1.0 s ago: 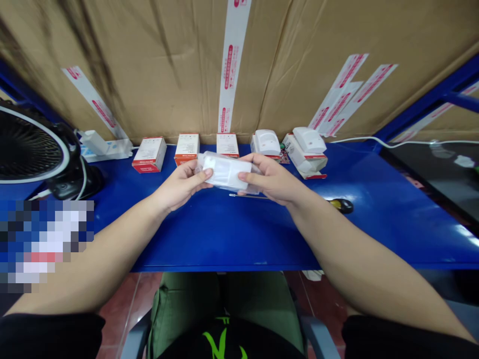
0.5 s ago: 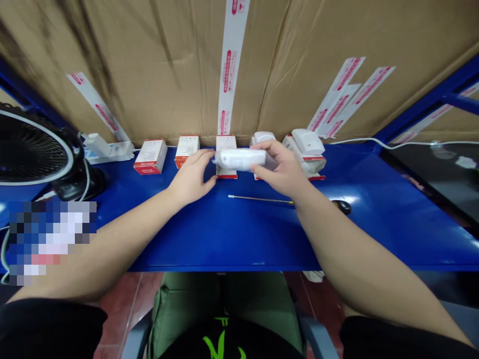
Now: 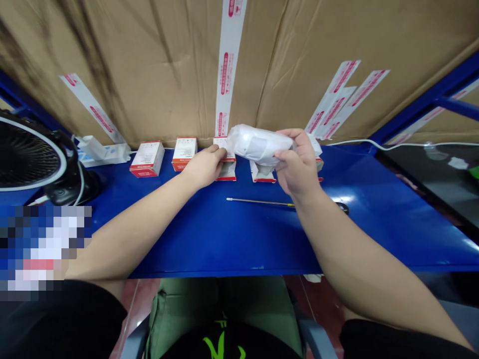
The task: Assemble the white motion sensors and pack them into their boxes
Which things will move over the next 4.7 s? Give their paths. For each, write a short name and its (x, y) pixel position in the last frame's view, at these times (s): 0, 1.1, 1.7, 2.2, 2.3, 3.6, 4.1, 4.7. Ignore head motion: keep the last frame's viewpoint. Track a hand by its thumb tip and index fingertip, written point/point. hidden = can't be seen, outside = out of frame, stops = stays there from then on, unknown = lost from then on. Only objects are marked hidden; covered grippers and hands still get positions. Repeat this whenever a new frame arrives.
white motion sensor in plastic bag: (260, 146) (228, 169) (226, 169) (227, 169) (227, 169) (226, 167) hidden hidden
left hand: (217, 164)/(223, 160) (215, 175)/(224, 161) (210, 176)/(225, 163) (212, 175)/(225, 165) (212, 175)/(225, 165) (215, 165)/(223, 161) (221, 166)/(223, 165) (217, 163)/(221, 164)
right hand: (268, 155)/(272, 138) (231, 179)/(221, 179) (224, 181)/(224, 182) (219, 184)/(220, 168) (219, 185)/(219, 169) (233, 175)/(226, 172) (232, 167)/(228, 168) (240, 166)/(232, 162)

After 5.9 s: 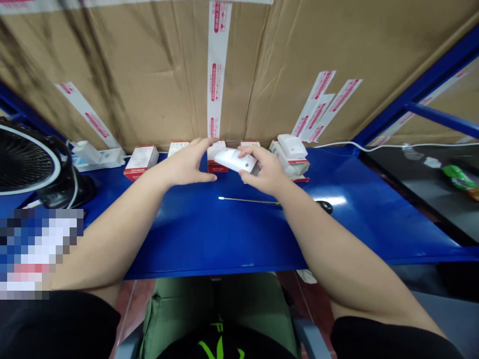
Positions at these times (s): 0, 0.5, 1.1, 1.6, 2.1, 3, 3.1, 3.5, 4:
white sensor front cover: (235, 160) (209, 193) (205, 191) (208, 192) (210, 185) (223, 176) (223, 176) (225, 172) (215, 183)
white sensor back plate: (234, 165) (209, 200) (206, 200) (209, 200) (208, 198) (200, 186) (200, 186) (199, 181) (207, 200)
black and yellow screwdriver: (276, 203) (276, 203) (318, 209) (292, 212) stops
left hand: (214, 177)/(218, 145) (204, 206)/(211, 183) (201, 205)/(205, 184) (205, 206)/(207, 184) (204, 205)/(204, 176) (190, 188)/(204, 180) (191, 186)/(205, 179) (193, 186)/(203, 170) (203, 209)/(203, 189)
right hand: (240, 173)/(236, 159) (221, 206)/(214, 190) (247, 204)/(245, 205) (207, 204)/(203, 189) (211, 196)/(207, 180) (221, 189)/(223, 174) (221, 189)/(223, 174) (222, 185)/(225, 171) (216, 194)/(213, 176)

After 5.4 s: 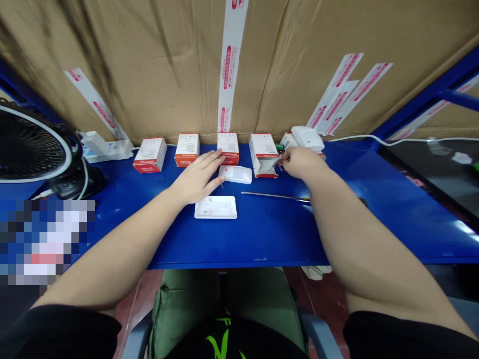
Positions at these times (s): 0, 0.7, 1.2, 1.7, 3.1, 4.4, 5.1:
red circuit board with green part: hidden (283, 158) (289, 150) (319, 119) (228, 176) (218, 203) (214, 206)
left hand: (224, 178)/(224, 159) (227, 174)/(227, 157) (230, 177)/(227, 158) (222, 168)/(224, 154) (215, 183)/(216, 167) (210, 213)/(220, 197) (201, 212)/(214, 205)

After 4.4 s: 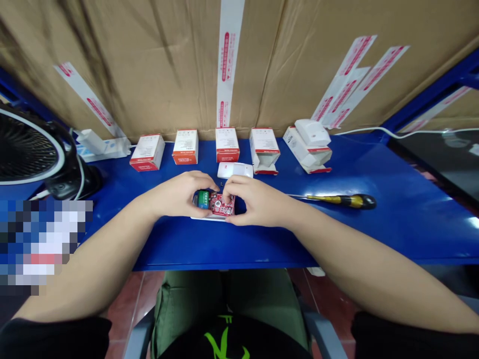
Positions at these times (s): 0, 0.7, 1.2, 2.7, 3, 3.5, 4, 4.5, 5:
red circuit board with green part: (216, 203) (211, 206) (208, 204) (214, 209) (214, 209) (210, 210) (208, 210) (209, 212) (205, 213)
left hand: (209, 212)/(219, 196) (200, 212)/(213, 205) (196, 212)/(209, 204) (203, 219)/(204, 207) (205, 221)/(208, 207) (205, 224)/(208, 208) (201, 225)/(203, 205) (204, 229)/(200, 207) (198, 222)/(199, 210)
right hand: (228, 219)/(229, 208) (229, 231)/(221, 201) (230, 227)/(221, 200) (223, 224)/(219, 217) (217, 221)/(218, 215) (215, 210)/(213, 209) (215, 210)/(210, 209) (217, 211)/(209, 211) (207, 209)/(207, 209)

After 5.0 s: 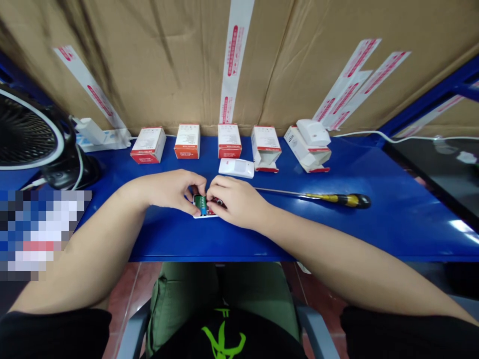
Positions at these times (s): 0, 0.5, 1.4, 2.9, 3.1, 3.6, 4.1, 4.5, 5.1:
white sensor front cover: (237, 168) (237, 168) (234, 168) (240, 165) (245, 163) (221, 200) stops
white sensor back plate: (210, 212) (209, 213) (215, 206) (220, 205) (220, 206) (220, 213) (220, 212) (219, 211) (221, 208)
red circuit board with green part: (206, 206) (206, 206) (216, 204) (220, 202) (220, 202) hidden hidden hidden hidden
left hand: (199, 214)/(200, 203) (199, 213)/(197, 202) (199, 215)/(204, 197) (207, 216)/(215, 192) (206, 216)/(215, 190) (204, 225)/(218, 192) (209, 211)/(218, 191) (203, 220)/(217, 193) (210, 212)/(220, 193)
right hand: (208, 202)/(208, 203) (208, 200)/(208, 201) (237, 185)/(230, 185) (241, 175)/(245, 165) (244, 171)/(247, 164) (226, 212)/(218, 198) (233, 217)/(220, 188) (231, 215)/(222, 197) (228, 209)/(218, 200)

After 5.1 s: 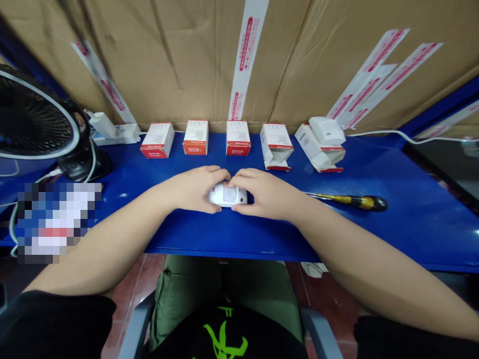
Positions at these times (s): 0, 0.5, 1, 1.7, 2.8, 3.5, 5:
white sensor front cover: (228, 194) (241, 176) (232, 177) (207, 156) (223, 175) (196, 161) hidden
white sensor back plate: (228, 203) (242, 186) (232, 176) (205, 169) (222, 184) (230, 188) (227, 202)
red circuit board with green part: hidden hidden hidden hidden hidden (229, 185) (227, 199)
left hand: (217, 207)/(227, 188) (231, 208)/(240, 166) (232, 186)/(242, 169) (220, 161)/(217, 153) (231, 196)/(241, 165) (209, 176)/(213, 159) (213, 213)/(225, 192)
right hand: (235, 205)/(226, 195) (248, 187)/(239, 167) (243, 175)/(235, 159) (231, 178)/(224, 182) (229, 192)/(236, 167) (241, 196)/(234, 168) (239, 178)/(239, 179)

